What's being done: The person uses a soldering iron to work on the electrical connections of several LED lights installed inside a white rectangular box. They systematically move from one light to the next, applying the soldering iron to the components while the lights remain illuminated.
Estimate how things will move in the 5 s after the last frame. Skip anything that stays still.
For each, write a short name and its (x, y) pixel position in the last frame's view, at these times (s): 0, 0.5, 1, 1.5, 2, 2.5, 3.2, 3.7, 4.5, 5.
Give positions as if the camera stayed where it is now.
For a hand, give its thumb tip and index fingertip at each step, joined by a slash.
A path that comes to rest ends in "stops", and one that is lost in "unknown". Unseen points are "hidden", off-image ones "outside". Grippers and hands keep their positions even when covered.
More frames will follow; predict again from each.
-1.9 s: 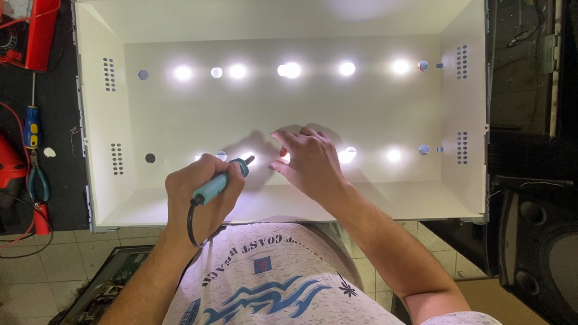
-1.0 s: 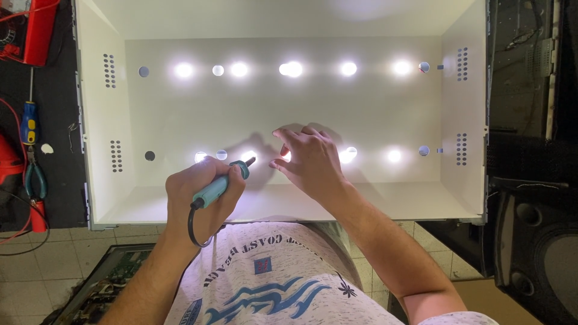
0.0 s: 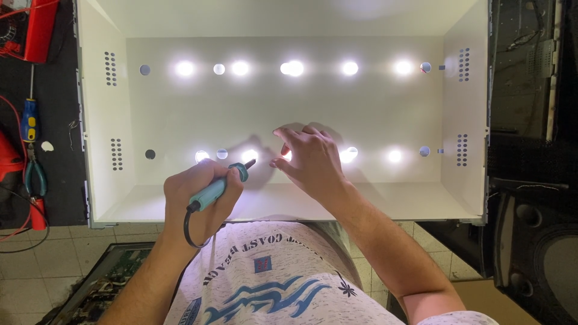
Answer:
teal soldering iron: (217, 186) (215, 188) (212, 187) (208, 188) (205, 187) (201, 186) (198, 184) (195, 180) (199, 164) (205, 159)
left hand: (247, 176)/(231, 171) (247, 179)/(228, 177) (241, 177)/(226, 180) (236, 174)/(222, 181) (230, 173)/(219, 182) (224, 171)/(213, 183) (222, 167)/(210, 181) (222, 166)/(208, 176) (219, 151)/(210, 160) (227, 149)/(216, 158)

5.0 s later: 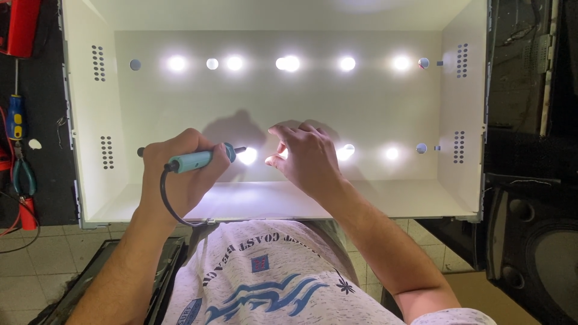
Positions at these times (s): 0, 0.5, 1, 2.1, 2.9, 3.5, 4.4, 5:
teal soldering iron: (201, 159) (193, 159) (192, 162) (195, 161) (192, 165) (192, 168) (192, 172) (192, 173)
left hand: (223, 148)/(211, 157) (213, 145)/(201, 158) (215, 148)/(206, 157) (220, 150)/(206, 159) (219, 162)/(204, 162) (216, 158)/(203, 163) stops

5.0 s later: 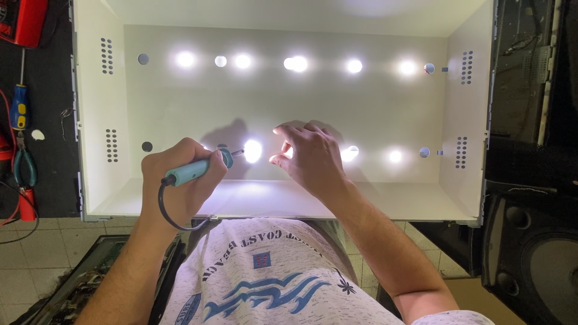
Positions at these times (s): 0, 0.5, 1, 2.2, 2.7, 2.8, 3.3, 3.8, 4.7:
teal soldering iron: (199, 168) (198, 169) (199, 170) (201, 175) (201, 177) (200, 177) (193, 178) (130, 190) outside
small white round LED cover: hidden hidden hidden hidden hidden hidden (255, 147) (182, 142) (64, 134)
left hand: (221, 157)/(209, 162) (220, 158)/(208, 165) (221, 160)/(207, 166) (226, 166)/(209, 170) (226, 166)/(210, 170) (227, 166)/(211, 170) (219, 169)/(207, 170) (143, 164)/(145, 176) outside
right hand: (275, 156)/(277, 132) (275, 155)/(277, 131) (274, 155)/(277, 131) (275, 155)/(277, 132) (274, 156)/(277, 132) (276, 156)/(277, 133) (263, 149)/(260, 143) (253, 147)/(256, 149) (83, 115)/(77, 133)

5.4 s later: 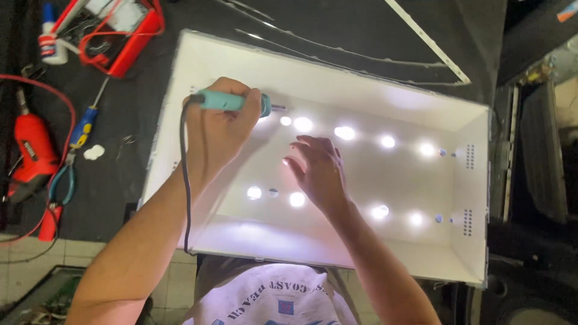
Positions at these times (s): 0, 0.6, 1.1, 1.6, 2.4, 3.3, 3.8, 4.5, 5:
teal soldering iron: (237, 103) (294, 94) (297, 94) (299, 94) (303, 97) (305, 102) (305, 104) (301, 107) (300, 107)
left hand: (259, 92)/(252, 104) (305, 89)/(297, 102) (307, 91)/(292, 108) (309, 92)/(293, 109) (314, 94)/(299, 108) (317, 98)/(303, 109) (317, 101)/(304, 112) (313, 103)/(303, 113) (313, 103)/(302, 113)
right hand: (287, 156)/(293, 145) (306, 170)/(313, 149) (303, 170)/(314, 152) stops

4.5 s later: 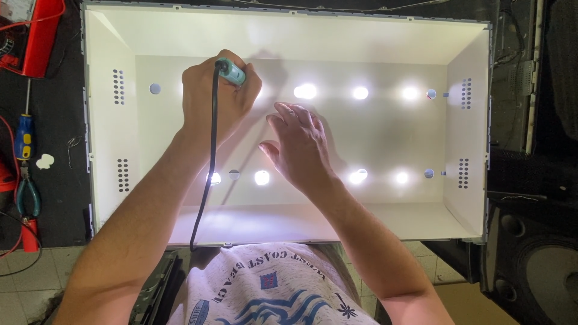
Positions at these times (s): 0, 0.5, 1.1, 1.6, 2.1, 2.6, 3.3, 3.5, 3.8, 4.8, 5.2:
teal soldering iron: (234, 75) (232, 74) (231, 73) (230, 74) (228, 72) (225, 72) (223, 71) (222, 71) (221, 70) (227, 59) (224, 58)
left hand: (247, 67)/(239, 81) (247, 67)/(237, 81) (245, 67)/(237, 83) (244, 69)/(238, 85) (241, 69)/(235, 86) (239, 70)/(237, 87) (238, 69)/(235, 85) (235, 69)/(232, 86) (235, 68)/(232, 87) (242, 55)/(232, 71) (239, 54)/(231, 72)

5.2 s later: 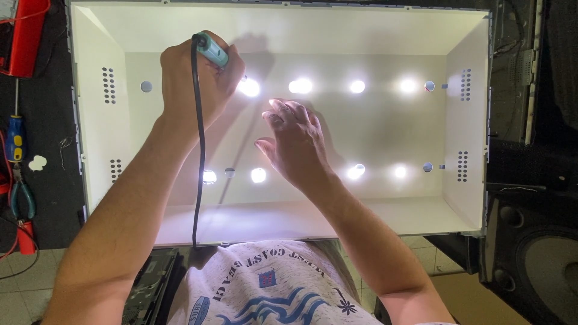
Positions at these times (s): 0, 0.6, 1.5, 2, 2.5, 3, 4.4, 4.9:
teal soldering iron: (216, 54) (210, 54) (191, 58) (208, 53) (210, 52) (209, 51) (202, 64) (202, 66)
left hand: (231, 49)/(223, 68) (225, 50)/(220, 71) (209, 48)/(209, 67) (223, 49)/(216, 67) (224, 48)/(217, 65) (222, 50)/(213, 66) (216, 58)/(208, 77) (214, 61)/(208, 80)
right hand: (260, 144)/(267, 115) (260, 144)/(267, 118) (258, 140)/(265, 113) (250, 89)/(251, 85) (253, 87)/(253, 84) stops

